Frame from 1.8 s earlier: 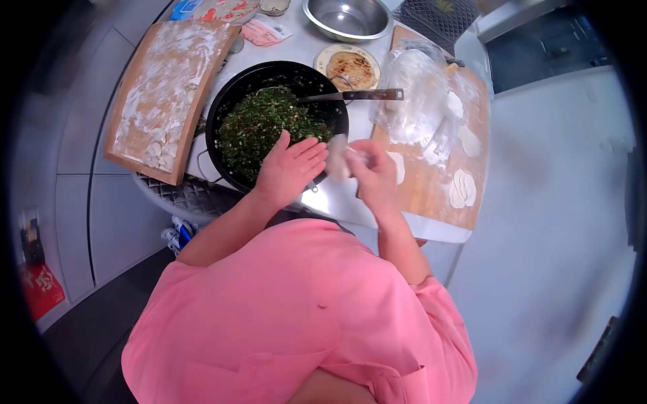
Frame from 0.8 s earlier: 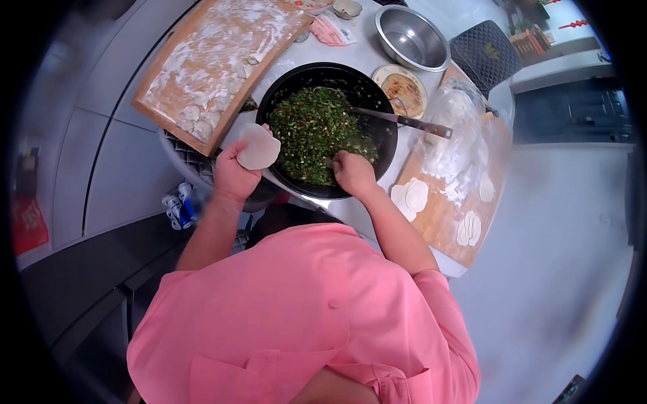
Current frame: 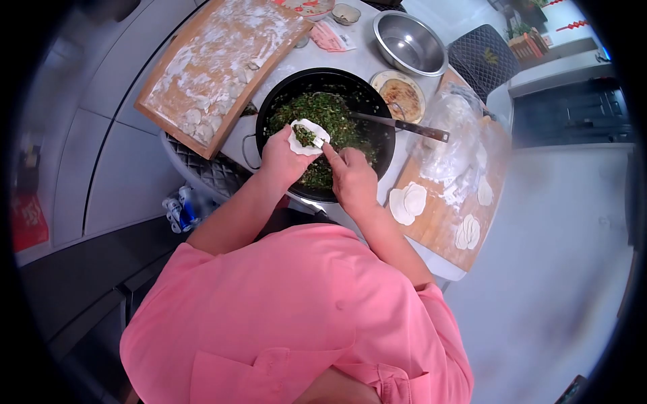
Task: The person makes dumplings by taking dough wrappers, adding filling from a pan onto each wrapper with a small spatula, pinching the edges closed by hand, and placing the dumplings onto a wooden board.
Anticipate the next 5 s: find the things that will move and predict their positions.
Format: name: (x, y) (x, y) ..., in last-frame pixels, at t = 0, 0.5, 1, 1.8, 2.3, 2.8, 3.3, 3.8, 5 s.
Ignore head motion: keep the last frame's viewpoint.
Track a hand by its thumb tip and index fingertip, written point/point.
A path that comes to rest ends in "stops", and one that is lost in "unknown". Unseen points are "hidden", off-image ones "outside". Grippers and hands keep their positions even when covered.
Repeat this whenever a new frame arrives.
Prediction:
round white dough wrapper: (308, 137) (282, 141) (275, 148) (318, 141) (316, 143) (316, 140) (315, 134) (315, 129) (337, 158)
small metal filling spatula: (319, 143) (344, 162) (325, 155) (340, 148) (329, 154) (330, 151) (331, 148) (352, 162) hidden
left hand: (294, 129)/(309, 122) (272, 132)/(281, 125) (275, 146)/(278, 134) (304, 121)/(324, 121) (301, 124)/(322, 123) (309, 126)/(320, 122) (291, 112)/(317, 116) (302, 107)/(321, 105) (351, 163)/(357, 155)
right hand: (340, 169)/(329, 149) (351, 168)/(347, 159) (337, 160)/(330, 157) (353, 175)/(350, 154) (343, 178)/(338, 161) (346, 180)/(335, 159) (349, 177)/(337, 155) (347, 177)/(349, 162) (348, 157)/(350, 152)

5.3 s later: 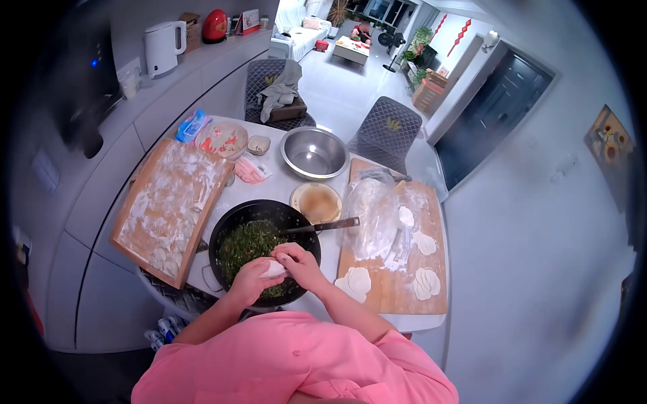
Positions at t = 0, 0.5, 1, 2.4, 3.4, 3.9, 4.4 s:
round white dough wrapper: (273, 269) (282, 264) (279, 264) (285, 278) (275, 273) (200, 242) (163, 236)
left hand: (271, 265)/(280, 263) (270, 256)/(278, 239) (273, 265)/(284, 259) (286, 254)/(305, 254) (278, 260)/(285, 252) (201, 238)/(204, 236) (168, 230)/(170, 227)
right hand: (279, 259)/(277, 256) (271, 276)/(270, 254) (273, 263)/(267, 261) (292, 257)/(277, 277) (277, 259)/(273, 270) (284, 260)/(277, 264) (289, 252)/(278, 260)

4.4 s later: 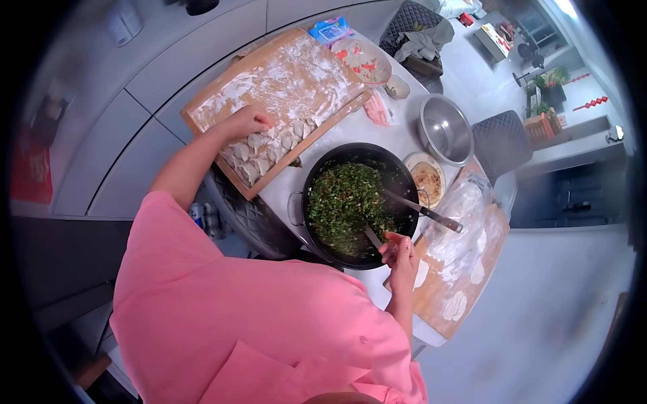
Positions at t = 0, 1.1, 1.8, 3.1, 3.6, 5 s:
round white dough wrapper: (421, 272) (421, 272) (421, 272) (419, 275) (420, 273) (317, 205)
left hand: (266, 131)/(270, 128) (267, 137)/(272, 134) (267, 139)/(272, 134) (272, 121)/(282, 109) (323, 163)/(336, 153) (317, 199)/(323, 189)
right hand: (407, 237)/(387, 235) (424, 246)/(404, 243) (430, 249)/(411, 245) (425, 274)/(429, 272) (423, 275)/(427, 275) (382, 243)/(385, 238)

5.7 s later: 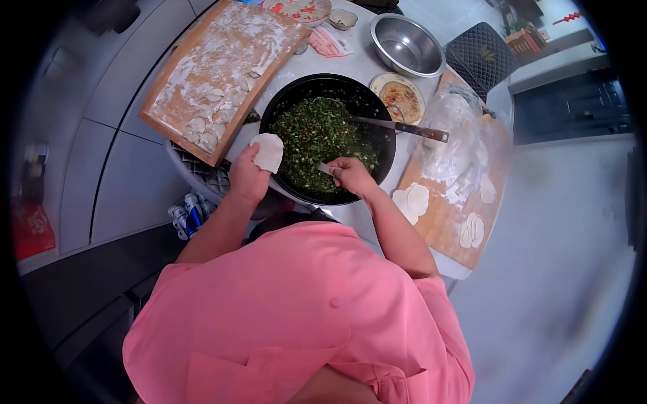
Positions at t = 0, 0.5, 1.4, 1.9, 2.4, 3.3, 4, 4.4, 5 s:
round white dough wrapper: (267, 153) (308, 147) (278, 137) (307, 150) (313, 145) (338, 164) (340, 165) (331, 165) (335, 188)
small metal filling spatula: (328, 170) (328, 149) (324, 167) (330, 151) (323, 158) hidden hidden hidden hidden
left hand: (257, 147)/(259, 138) (319, 157)/(310, 137) (267, 128)/(279, 120) (291, 134)/(313, 131) (311, 134)/(317, 131) (342, 165)/(348, 160) (335, 168)/(343, 163) (325, 162)/(340, 149) (339, 165)/(359, 153)
right hand: (333, 171)/(328, 171) (342, 163)/(337, 151) (335, 172)/(327, 171) (348, 166)/(341, 153) (341, 185)/(330, 164) (345, 168)/(347, 163) (332, 172)/(334, 144) (337, 156)/(322, 162) (345, 169)/(332, 193)

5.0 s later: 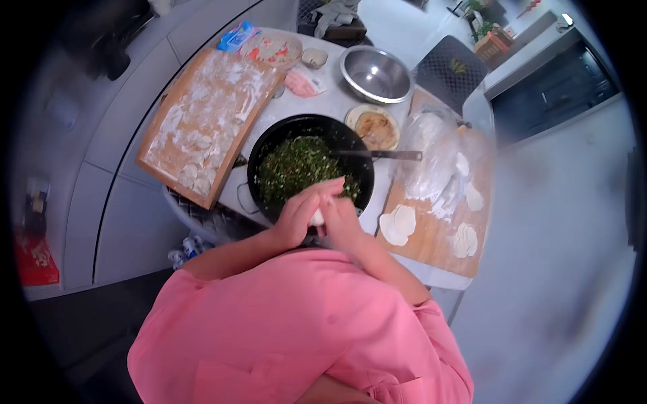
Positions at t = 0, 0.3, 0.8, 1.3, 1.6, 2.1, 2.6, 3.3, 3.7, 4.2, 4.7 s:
round white dough wrapper: (316, 216) (320, 228) (304, 195) (198, 125) (210, 126) stops
left hand: (315, 194)/(334, 182) (317, 211)/(340, 200) (309, 196)/(316, 189) (201, 125)/(201, 122) (212, 129)/(214, 127) (202, 131)/(203, 123) (206, 143)/(207, 142) (199, 140)/(206, 131) (226, 147)/(230, 139) (271, 165)/(276, 156) (302, 187)/(309, 179)
right hand: (323, 198)/(316, 221) (322, 214)/(322, 225) (295, 205)/(304, 165) (304, 196)/(314, 178) (313, 190)/(321, 178) (320, 190)/(328, 181) (327, 192)/(331, 184) (419, 218)/(421, 216) (407, 207)/(408, 201) (408, 209)/(408, 209) (406, 209)/(408, 208)

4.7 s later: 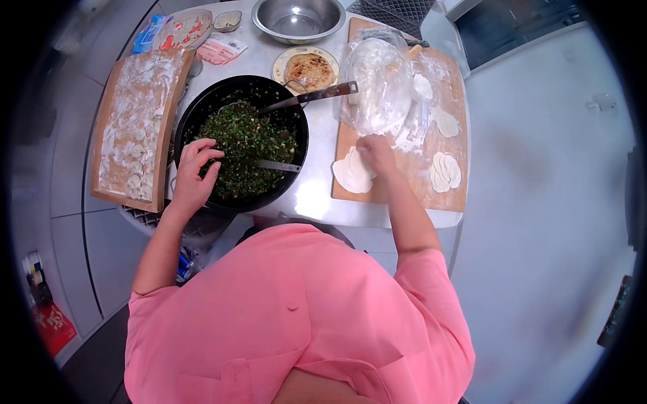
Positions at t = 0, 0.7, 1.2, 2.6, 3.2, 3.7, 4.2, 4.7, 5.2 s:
round white dough wrapper: (361, 163) (281, 171) (195, 193) (181, 201) (198, 158) (177, 169) (202, 164) (207, 158) (209, 173)
small metal filling spatula: (279, 166) hidden hidden (241, 170) (229, 162) (249, 174) (234, 156) (232, 163) hidden
left hand: (214, 165)/(218, 155) (246, 152)/(280, 149) (184, 186)/(194, 175) (167, 200)/(175, 188) (186, 155)/(196, 144) (179, 166)/(172, 152) (188, 161)/(201, 145) (181, 151)/(202, 139) (184, 152)/(212, 144)
right hand: (361, 151)/(362, 149) (296, 149)/(293, 147) (272, 162)/(270, 159) (234, 173)/(230, 177) (245, 178)/(221, 168) (249, 176)/(242, 177) (240, 167)/(226, 158) (248, 185)/(222, 170) (245, 184)/(235, 167)

